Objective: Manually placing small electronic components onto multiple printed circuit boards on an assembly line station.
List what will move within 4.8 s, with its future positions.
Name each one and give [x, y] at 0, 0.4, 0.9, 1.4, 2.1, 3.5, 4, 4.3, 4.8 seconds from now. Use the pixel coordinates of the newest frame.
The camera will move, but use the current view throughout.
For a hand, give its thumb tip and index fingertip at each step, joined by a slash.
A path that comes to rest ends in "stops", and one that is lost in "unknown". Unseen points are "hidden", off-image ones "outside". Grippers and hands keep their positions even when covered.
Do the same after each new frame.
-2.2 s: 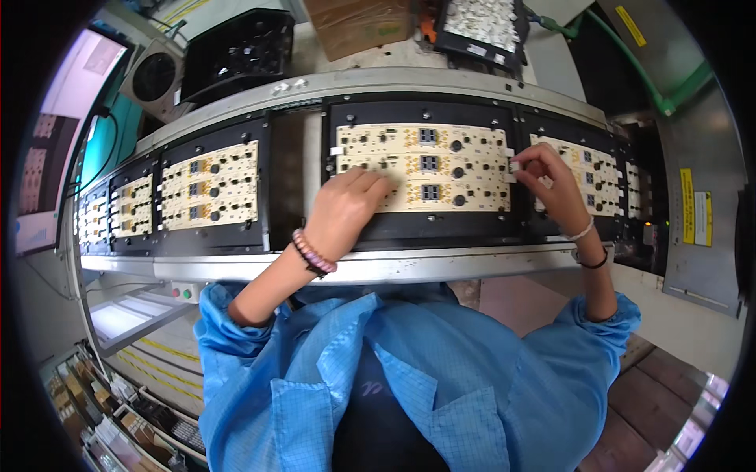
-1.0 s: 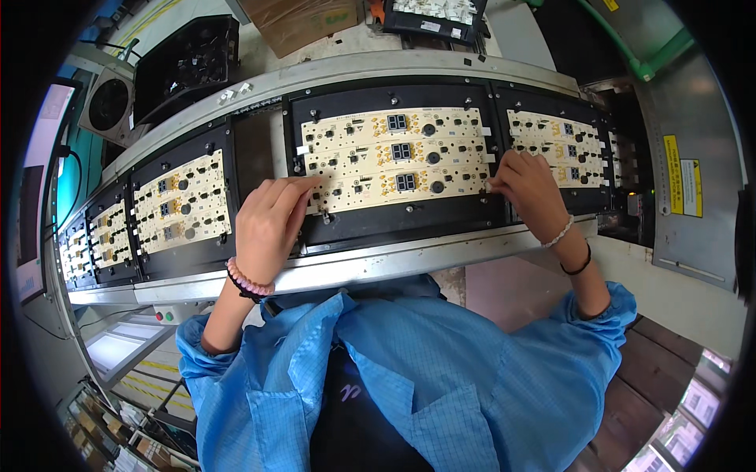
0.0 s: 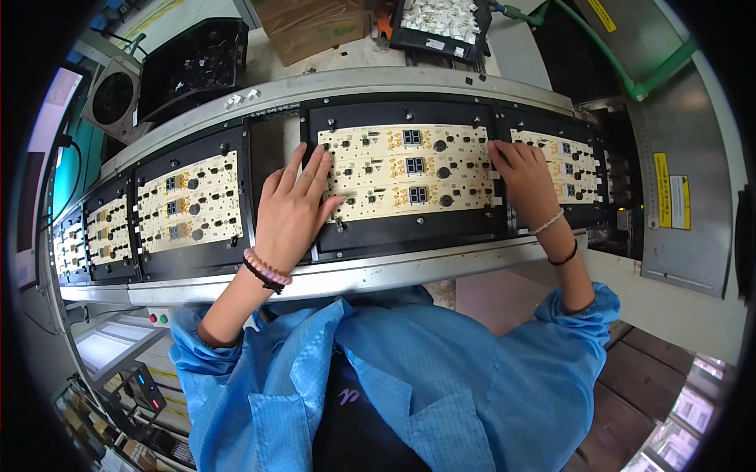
small white connector: hidden hidden hidden hidden hidden [376, 78] [280, 153] [295, 152] [295, 153]
small black component: hidden hidden hidden hidden hidden [184, 87] [188, 188] stops
left hand: [338, 196]/[326, 153] [343, 229]/[334, 183] [350, 251]/[341, 204] [422, 254]/[431, 202] [456, 223]/[458, 207] [183, 90]/[188, 83] [200, 180]/[196, 176] [198, 186]/[195, 181] [197, 188]/[195, 184]
right hand: [513, 170]/[489, 144] [518, 198]/[495, 174] [522, 220]/[502, 198] [459, 187]/[430, 162] [455, 114]/[440, 103] [401, 79]/[389, 69] [310, 137]/[304, 139] [320, 137]/[310, 141] [318, 146]/[312, 146]

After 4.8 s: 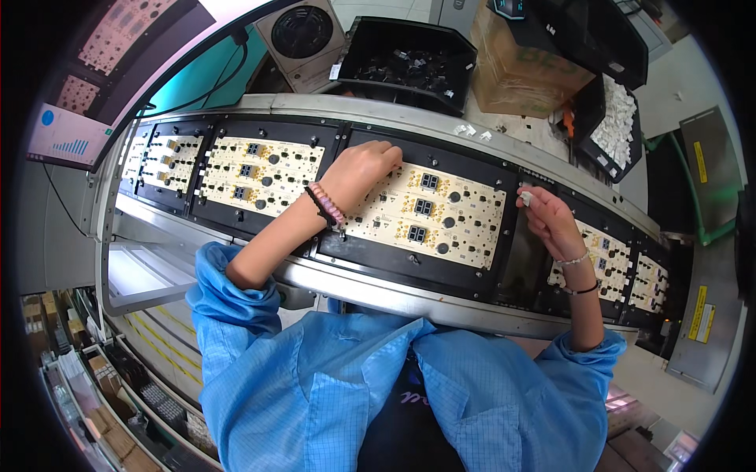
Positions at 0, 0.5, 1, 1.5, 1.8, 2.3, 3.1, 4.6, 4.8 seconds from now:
small white connector: [526, 197] [510, 210] [511, 208] [538, 222] stops
small white connector: hidden hidden hidden hidden [549, 203] [543, 214] [561, 216] [570, 252] [570, 252]
small black component: [397, 166] [420, 168] [420, 168] [420, 168] [420, 168] hidden hidden hidden hidden
small black component: hidden hidden hidden [389, 62] [413, 119] [425, 196] [453, 195] [471, 205] [471, 205]
left hand: [391, 168]/[391, 163] [406, 108]/[414, 101] [384, 73]/[386, 65] [387, 61]/[383, 58] [409, 115]/[408, 111] [416, 198]/[414, 194] [436, 200]/[441, 194] [424, 134]/[436, 127] [445, 223]/[448, 215]
right hand: [530, 196]/[517, 191] [515, 211]/[522, 203] [516, 210]/[522, 206] [539, 205]/[531, 194] [557, 197]/[545, 188] [541, 207]/[538, 202] [556, 222]/[551, 209] [614, 145]/[614, 139] [608, 138]/[612, 136]

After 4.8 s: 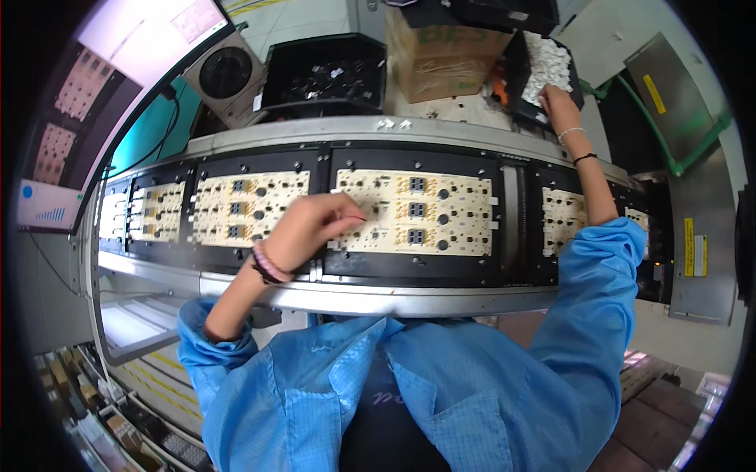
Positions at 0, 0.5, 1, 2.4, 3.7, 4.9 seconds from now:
small white connector: hidden [525, 106] [510, 168] [504, 229] [538, 228] [536, 239]
left hand: [357, 224]/[360, 216] [377, 230]/[378, 224] [380, 235]/[387, 228] [332, 224]/[341, 216] [361, 222]/[369, 216] [403, 218]/[400, 173]
right hand: [541, 97]/[545, 95] [542, 106]/[531, 101] [532, 159]/[515, 164] [517, 251]/[514, 240] [525, 246]/[534, 232] [549, 226]/[531, 203]

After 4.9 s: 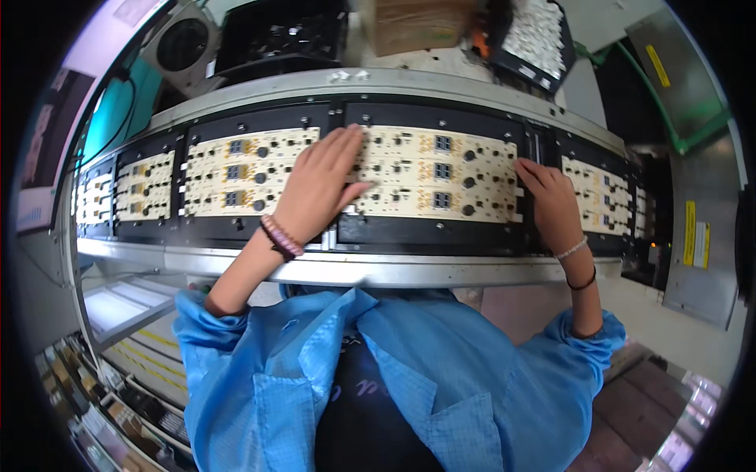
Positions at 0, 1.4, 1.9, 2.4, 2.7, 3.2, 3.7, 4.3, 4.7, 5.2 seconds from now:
handful of white connectors: hidden hidden hidden hidden hidden hidden hidden [546, 28] [543, 32] [461, 113]
small black component: hidden hidden hidden hidden hidden hidden hidden hidden [222, 71] [246, 141]
left hand: [367, 182]/[360, 131] [377, 245]/[378, 194] [341, 245]/[349, 192] [275, 222]/[280, 187] [266, 225]/[271, 190] [253, 214]/[261, 185] [267, 58]/[272, 44] [254, 55]/[261, 51] [224, 67]/[231, 60] [250, 144]/[262, 122]
right hand: [541, 191]/[519, 164] [546, 228]/[531, 205] [492, 221]/[472, 197] [496, 167]/[474, 150] [529, 58]/[520, 48] [519, 21]/[528, 8] [529, 28]/[537, 24] [551, 17]/[544, 21] [548, 32]/[532, 20] [460, 94]/[436, 89]

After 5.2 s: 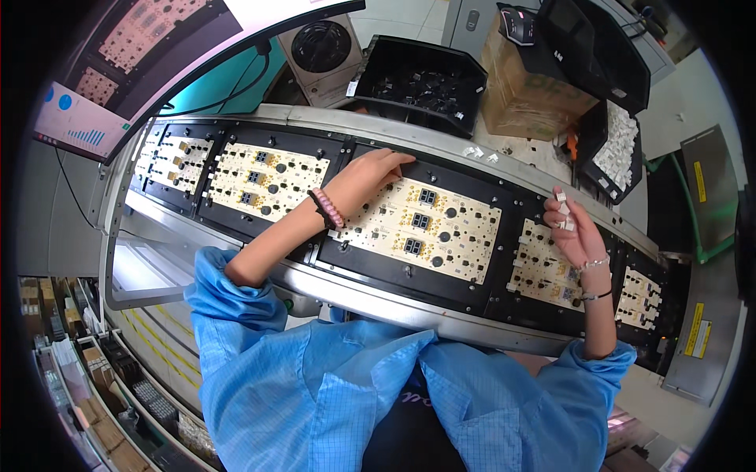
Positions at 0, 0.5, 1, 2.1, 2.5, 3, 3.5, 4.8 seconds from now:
handful of white connectors: [565, 212] [559, 221] [548, 226] hidden hidden hidden [555, 234] hidden
small white connector: hidden hidden hidden [515, 229] [516, 231] [517, 229] [552, 243] [552, 243]
small black component: [400, 173] [407, 178] [430, 186] stops
small black component: hidden hidden hidden [410, 158] [381, 192] [396, 198] [417, 205] [454, 218]
left hand: [394, 175]/[413, 161] [400, 182]/[412, 165] [419, 95]/[423, 88] [414, 162]/[420, 157] [383, 192]/[392, 183] [400, 198]/[413, 188] [419, 214]/[431, 206] [396, 89]/[398, 85]
right hand: [568, 197]/[553, 188] [565, 204]/[550, 193] [553, 212]/[539, 206] [521, 232]/[526, 229] [524, 235]/[530, 233] [523, 234]/[531, 230] [560, 214]/[541, 216] [528, 266]/[534, 259]

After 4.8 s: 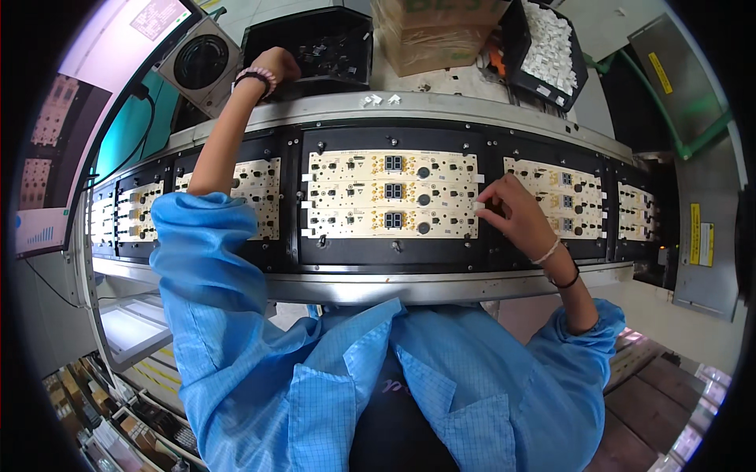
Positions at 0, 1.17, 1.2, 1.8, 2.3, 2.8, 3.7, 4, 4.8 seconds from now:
handful of white connectors: hidden [544, 185] [537, 190] [533, 184] [542, 219] hidden hidden hidden hidden
small white connector: [478, 206] [519, 207] stops
small black component: hidden [355, 199] [355, 200] [393, 212] [406, 210] [406, 210] hidden hidden hidden
left hand: [292, 76]/[293, 71] [370, 223]/[393, 216] [369, 221]/[392, 214] [385, 222]/[392, 210] [356, 207]/[364, 187] [363, 201]/[371, 179] [374, 212]/[372, 167] [392, 238]/[376, 184] [396, 270]/[387, 225]
right hand: [481, 213]/[485, 203] [548, 171]/[531, 171] [540, 175]/[522, 175] [537, 176]/[516, 171] [527, 224]/[529, 213] [522, 231]/[525, 224] [525, 204]/[521, 177] [536, 215]/[530, 192] [540, 245]/[531, 221]

